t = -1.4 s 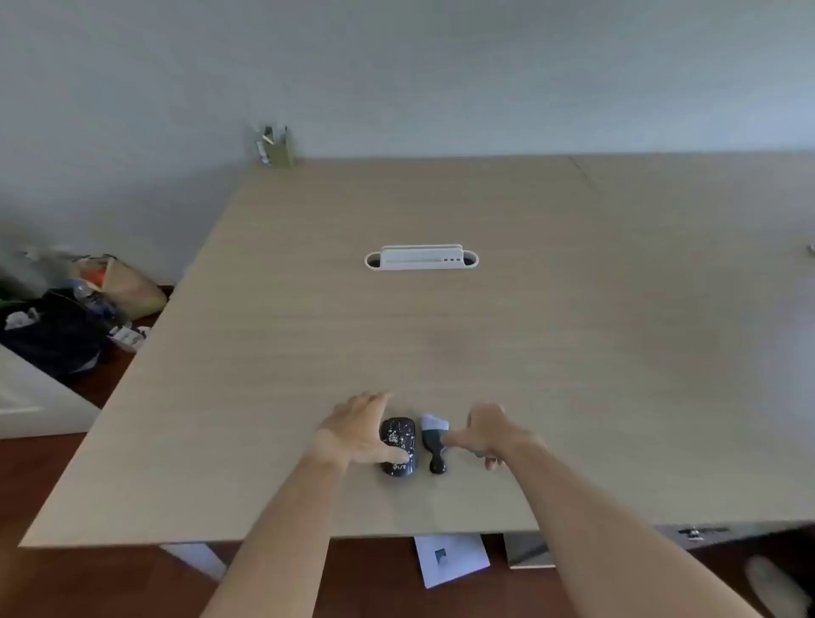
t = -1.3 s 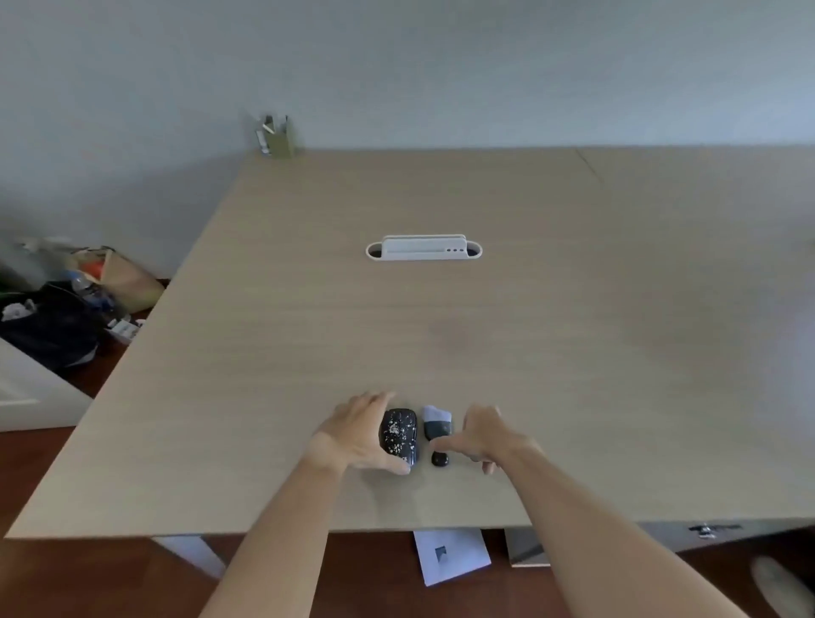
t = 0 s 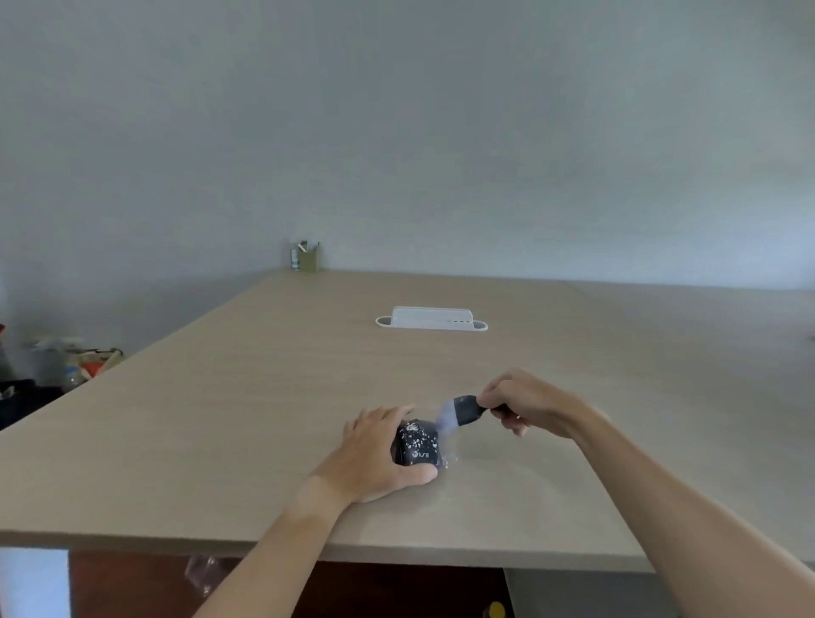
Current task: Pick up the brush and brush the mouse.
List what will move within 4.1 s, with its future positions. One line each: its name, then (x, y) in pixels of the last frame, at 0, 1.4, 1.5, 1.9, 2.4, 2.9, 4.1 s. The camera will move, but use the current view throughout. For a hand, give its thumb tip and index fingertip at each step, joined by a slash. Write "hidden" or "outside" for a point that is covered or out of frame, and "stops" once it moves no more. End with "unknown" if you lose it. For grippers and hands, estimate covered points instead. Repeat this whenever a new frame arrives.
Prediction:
small black brush with white bristles: (466, 409) (463, 419) (463, 414) (460, 415) (459, 413) (461, 414) (447, 423)
right hand: (488, 406)/(498, 406) (478, 398)/(482, 415) (478, 394)/(478, 408) (478, 402)/(472, 408) (474, 398)/(470, 405) (477, 396)/(470, 403) (467, 409)/(459, 413)

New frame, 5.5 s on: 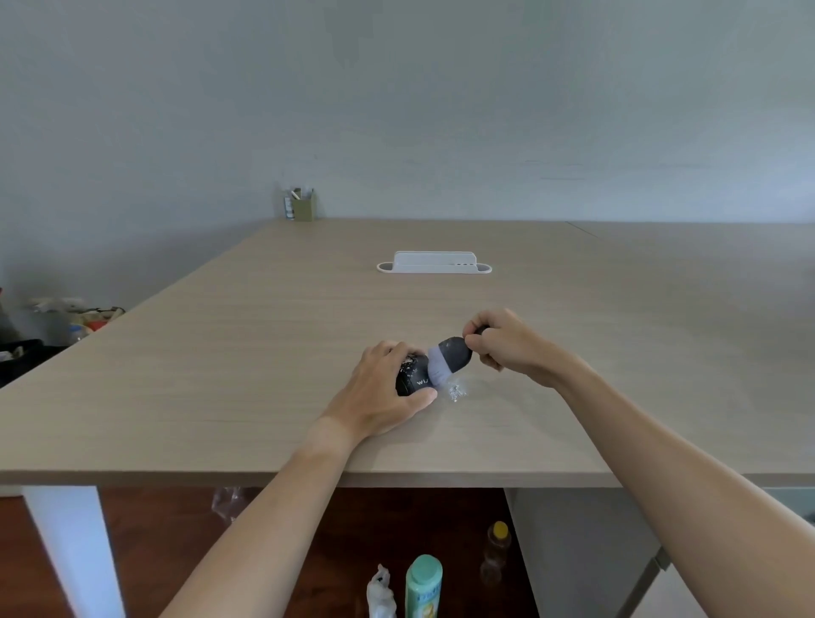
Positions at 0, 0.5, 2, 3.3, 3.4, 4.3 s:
small black brush with white bristles: (455, 354) (450, 358) (454, 351) (443, 344) (446, 354) (437, 353)
left hand: (430, 391)/(426, 359) (442, 389)/(425, 354) (426, 394)/(424, 358) (413, 388)/(411, 342) (412, 388)/(411, 341) (396, 386)/(407, 337)
right hand: (481, 342)/(471, 348) (477, 348)/(468, 350) (478, 342)/(468, 343) (466, 336)/(457, 338) (468, 341)/(456, 346) (462, 344)/(454, 350)

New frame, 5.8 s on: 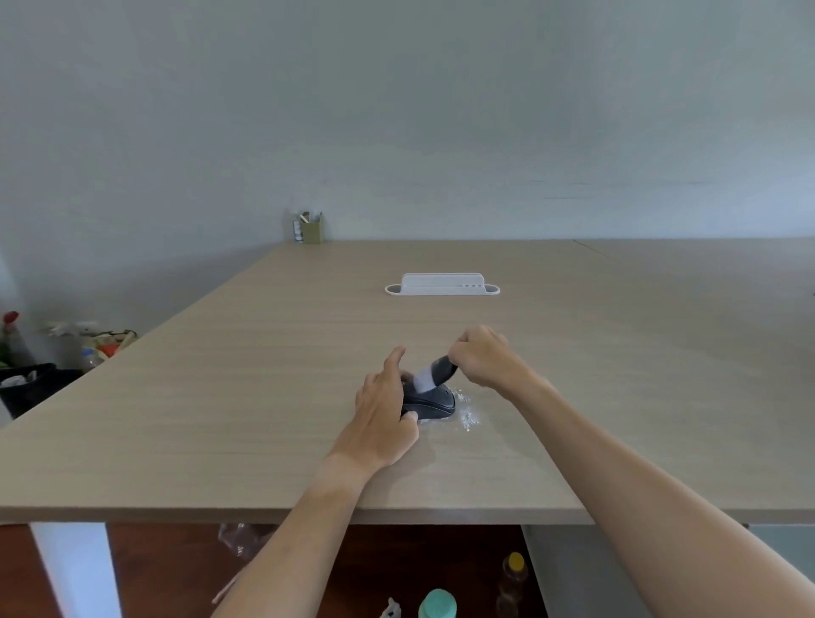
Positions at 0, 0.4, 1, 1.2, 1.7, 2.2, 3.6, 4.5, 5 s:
small black brush with white bristles: (441, 371) (456, 363) (467, 379) (443, 369) (431, 378) (453, 371) (441, 374) (439, 373) (459, 370)
left hand: (403, 413)/(403, 347) (411, 413)/(413, 352) (410, 407)/(409, 352) (416, 405)/(406, 352) (419, 411)/(404, 355) (412, 411)/(409, 362) (390, 415)/(416, 377) (447, 418)/(411, 363) (439, 422)/(408, 350)
right hand: (466, 356)/(469, 372) (488, 359)/(490, 367) (492, 359)/(492, 368) (469, 358)/(466, 362) (448, 365)/(440, 366) (472, 355)/(460, 356) (463, 362)/(455, 366) (464, 362)/(458, 370) (483, 365)/(482, 365)

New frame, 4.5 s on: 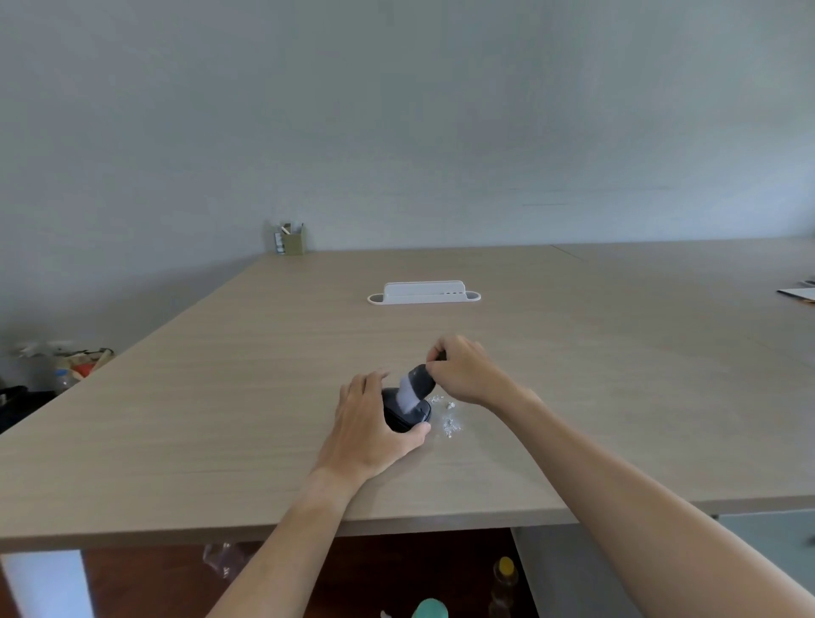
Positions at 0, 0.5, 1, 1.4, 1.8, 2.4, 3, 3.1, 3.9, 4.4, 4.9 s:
small black brush with white bristles: (420, 381) (440, 378) (438, 371) (435, 378) (423, 380) (429, 368) (409, 387) (418, 382) (420, 390) (430, 377) (421, 358)
left hand: (429, 426)/(393, 373) (421, 430)/(388, 359) (421, 420)/(386, 356) (427, 420)/(388, 362) (417, 428)/(390, 363) (415, 429)/(397, 366) (409, 427)/(393, 367) stops
right hand: (444, 369)/(439, 377) (462, 372)/(461, 372) (463, 365)/(457, 376) (462, 368)/(455, 380) (447, 367)/(447, 378) (452, 358)/(444, 369) (429, 373)/(422, 383) (443, 369)/(437, 377) (446, 379)/(434, 380) (456, 369)/(440, 368) (442, 346)/(432, 346)

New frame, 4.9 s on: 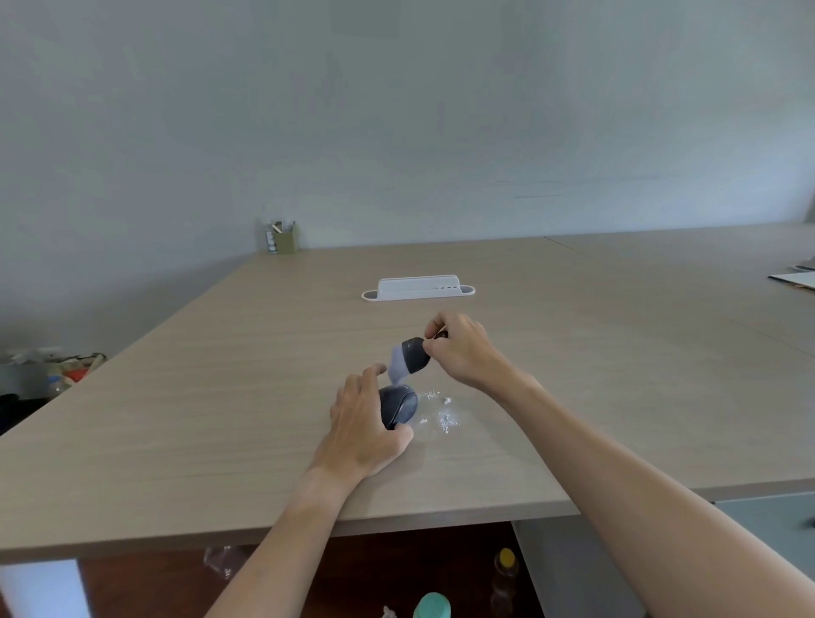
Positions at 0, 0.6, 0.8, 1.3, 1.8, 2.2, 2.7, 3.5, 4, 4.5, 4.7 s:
small black brush with white bristles: (415, 354) (411, 378) (433, 364) (415, 368) (412, 377) (411, 374) (417, 377) (409, 381) (425, 372) (416, 364) (409, 376)
left hand: (404, 424)/(390, 369) (401, 422)/(383, 362) (396, 426)/(382, 362) (394, 427)/(386, 363) (390, 428)/(393, 366) (378, 426)/(392, 363) (423, 420)/(400, 389) (423, 415)/(374, 362) (416, 424)/(383, 360) (424, 424)/(371, 351) (425, 421)/(370, 351)
right hand: (436, 342)/(426, 342) (436, 361)/(433, 373) (459, 351)/(451, 360) (440, 350)/(430, 360) (437, 361)/(439, 373) (436, 361)/(428, 364) (441, 359)/(442, 364) (437, 367)/(435, 375) (451, 354)/(451, 358) (441, 355)/(430, 360) (437, 361)/(436, 365)

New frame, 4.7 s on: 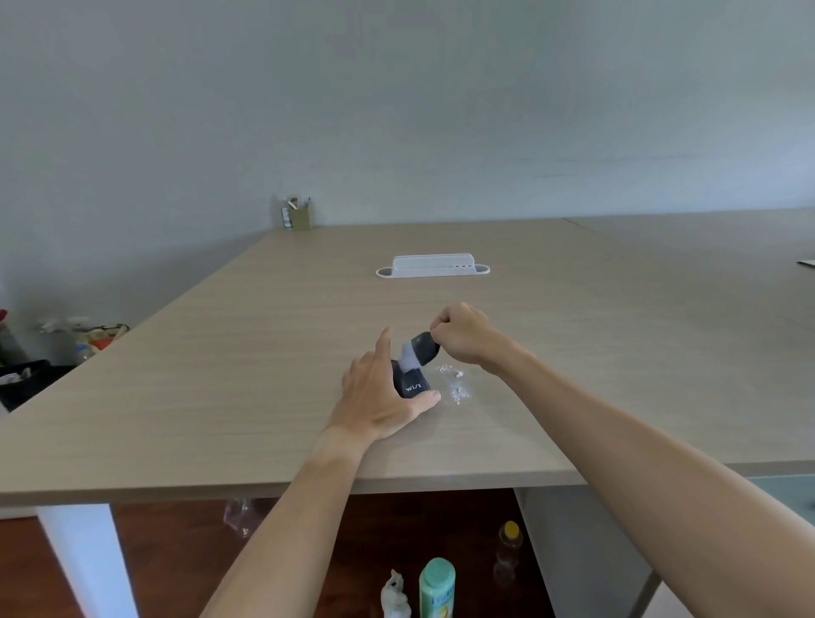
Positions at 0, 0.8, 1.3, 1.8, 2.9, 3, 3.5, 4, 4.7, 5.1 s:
small black brush with white bristles: (424, 348) (423, 357) (436, 342) (427, 337) (444, 348) (436, 355) (431, 360) (437, 360) (414, 349) (402, 345)
left hand: (438, 391)/(386, 323) (436, 392)/(387, 326) (427, 395)/(387, 326) (423, 394)/(389, 325) (425, 393)/(402, 335) (416, 382)/(401, 335) (410, 409)/(409, 350) (427, 412)/(403, 346) (433, 400)/(388, 334) (434, 398)/(388, 333)
right hand: (452, 335)/(450, 339) (452, 343)/(454, 344) (461, 334)/(454, 339) (454, 333)/(446, 337) (469, 334)/(460, 341) (461, 344)/(456, 353) (457, 351)/(450, 358) (462, 348)/(455, 354) (432, 335)/(425, 346) (425, 332)/(419, 349)

